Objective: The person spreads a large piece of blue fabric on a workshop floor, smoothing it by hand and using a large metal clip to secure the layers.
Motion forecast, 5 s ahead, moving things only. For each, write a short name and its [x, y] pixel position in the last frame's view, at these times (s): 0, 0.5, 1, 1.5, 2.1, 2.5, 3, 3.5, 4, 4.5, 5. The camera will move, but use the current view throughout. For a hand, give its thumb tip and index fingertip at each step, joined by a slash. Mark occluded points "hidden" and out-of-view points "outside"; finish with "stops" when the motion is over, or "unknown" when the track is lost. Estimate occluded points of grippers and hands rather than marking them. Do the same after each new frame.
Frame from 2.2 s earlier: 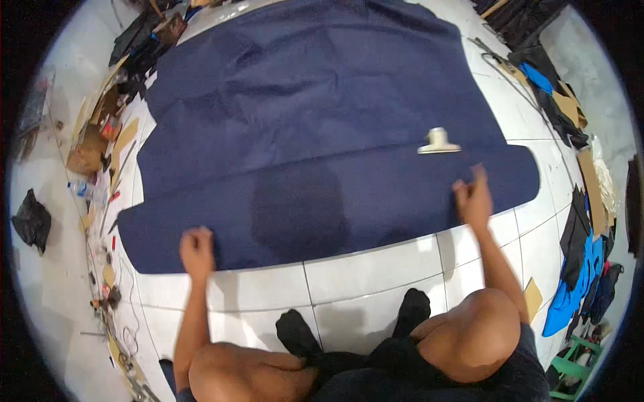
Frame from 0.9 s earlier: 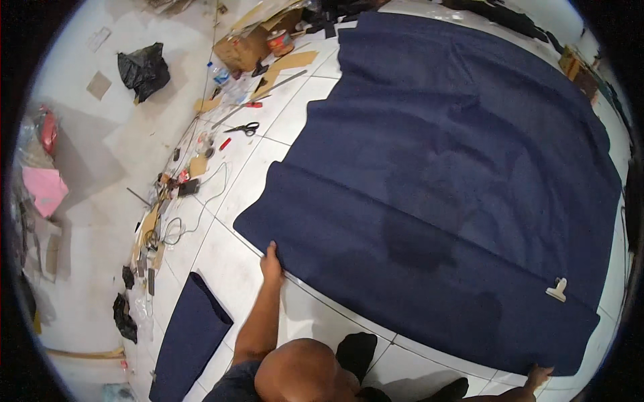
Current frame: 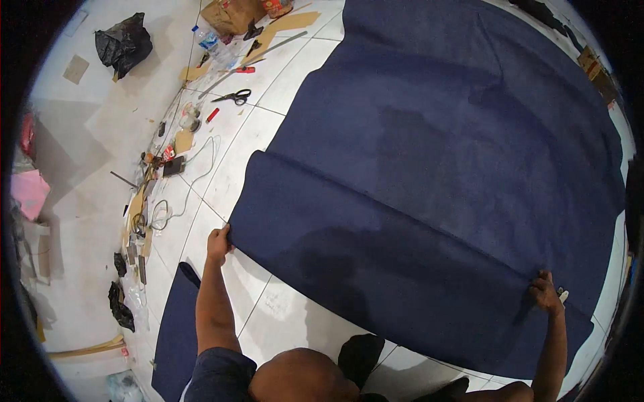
large navy blue fabric: [445, 173] [445, 161] [477, 180] [495, 170] [499, 175] [497, 183] [476, 176] stops
large metal clip: [562, 295] [562, 295] [562, 295] [562, 295] [562, 295] [562, 295] [554, 305] [572, 339] [477, 396] [502, 377] [495, 378]
left hand: [227, 221]/[230, 230] [247, 214]/[230, 210] [345, 279]/[337, 253] [337, 243]/[335, 216] [435, 269]/[454, 228] [432, 271]/[452, 227] [435, 272]/[455, 227] [442, 272]/[465, 233] [468, 340]/[489, 318] [466, 339]/[487, 318] [323, 293]/[305, 282]
right hand: [534, 287]/[534, 283] [507, 332]/[521, 317] [516, 360]/[527, 361] [542, 367]/[546, 373] [576, 319]/[580, 321] [578, 319]/[583, 320] [542, 275]/[546, 273] [559, 325]/[557, 326] [472, 399]/[464, 394] [488, 381]/[480, 376] [513, 376]/[507, 377]

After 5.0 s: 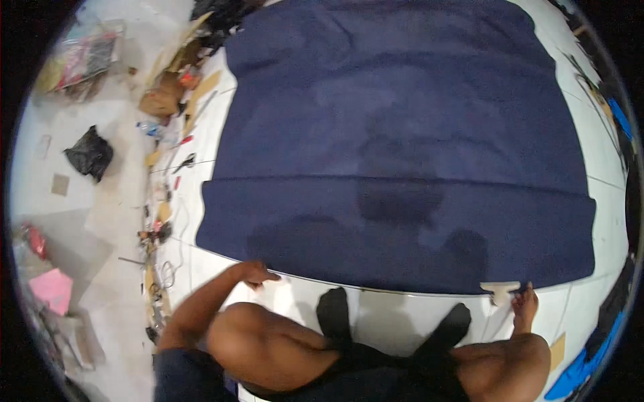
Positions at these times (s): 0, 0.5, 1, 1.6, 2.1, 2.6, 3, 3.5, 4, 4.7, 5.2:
large navy blue fabric: [392, 131] [384, 140] [391, 110] [389, 91] [367, 107] [341, 134] [358, 121] [378, 114] [399, 122] [429, 124] [435, 114]
large metal clip: [500, 291] [504, 298] [528, 159] [482, 141] stops
left hand: [281, 274]/[271, 273] [257, 274]/[262, 274] [248, 172]/[243, 178] [299, 206]/[285, 196] [261, 221]/[264, 222] [206, 238]/[211, 243] [204, 238]/[210, 241] [206, 252]/[206, 261] [254, 262]/[263, 264] [298, 177]/[292, 158] [322, 174]/[313, 164]
right hand: [530, 281]/[525, 286] [536, 285]/[533, 286] [546, 180]/[559, 175] [488, 202]/[499, 194] [531, 229]/[527, 230] [534, 215]/[542, 194] [495, 167]/[495, 157] [481, 184]/[485, 174] [528, 262]/[520, 268] [553, 258]/[557, 273] [562, 191]/[571, 186]

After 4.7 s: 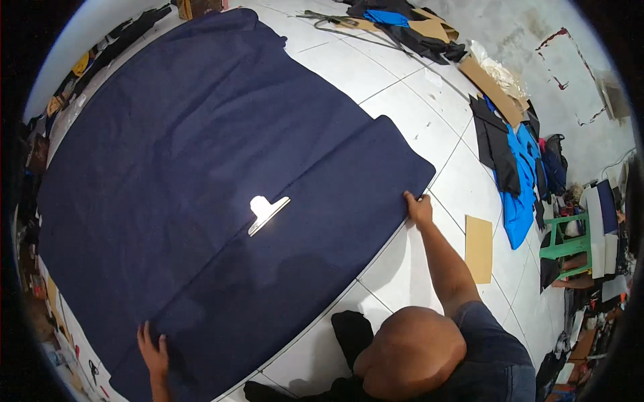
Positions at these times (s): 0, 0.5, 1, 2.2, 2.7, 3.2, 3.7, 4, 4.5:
large navy blue fabric: [206, 196] [205, 182] [212, 205] [205, 231] [205, 231] [160, 245] [166, 246] [182, 249] [172, 245]
large metal clip: [267, 213] [267, 213] [267, 213] [403, 289] [376, 264] [377, 252] [384, 250] [404, 250] [337, 144]
left hand: [159, 335]/[143, 324] [169, 318]/[158, 315] [169, 323]/[157, 317] [241, 329]/[230, 312] [258, 333]/[245, 314] [201, 389]/[200, 395] outside outside [114, 376]/[115, 376]
right hand: [405, 191]/[421, 192] [365, 134]/[372, 120] [299, 161]/[298, 145] [411, 272]/[407, 281] [391, 269]/[387, 276] [399, 232]/[396, 233] [392, 229]/[388, 235] [413, 223]/[409, 227] [351, 144]/[358, 147]

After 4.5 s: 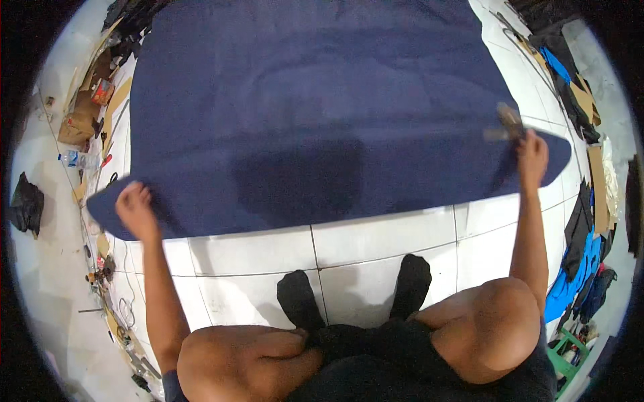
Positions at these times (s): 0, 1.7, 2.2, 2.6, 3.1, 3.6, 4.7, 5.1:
large navy blue fabric: [317, 100] [286, 102] [284, 100] [283, 114] [350, 108] stops
large metal clip: [506, 126] [461, 119] [461, 119] [461, 119] [461, 119] [453, 131] [478, 256] [487, 231]
left hand: [136, 190]/[136, 192] [146, 260]/[154, 257] [133, 252]/[142, 252] [141, 270]/[147, 277] [202, 242]/[186, 230] [260, 226]/[239, 201] [247, 224]/[227, 199] [211, 235]/[197, 222]
right hand: [521, 133]/[519, 140] [484, 195]/[496, 180] [433, 121]/[434, 118] [433, 135]/[432, 130] [428, 142]/[439, 121] [448, 115]/[454, 108] [492, 255]/[481, 257] [494, 241]/[485, 247]

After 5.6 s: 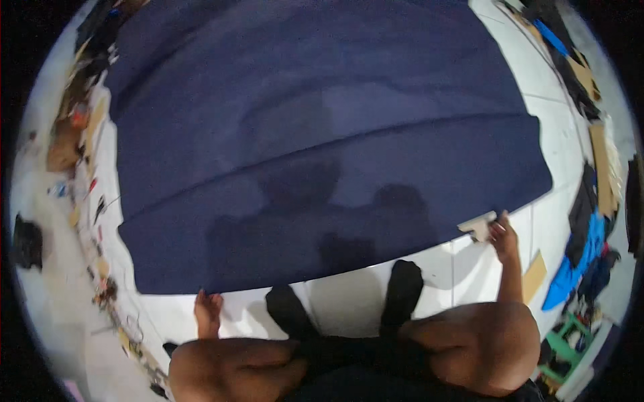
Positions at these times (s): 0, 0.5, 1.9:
large navy blue fabric: [307, 111] [296, 146] [271, 77]
large metal clip: [478, 226] [540, 230] [473, 84]
left hand: [197, 289]/[205, 289] [145, 297]/[149, 290] [202, 245]/[206, 241]
right hand: [502, 211]/[490, 217] [554, 206]/[543, 202] [503, 165]/[496, 165]

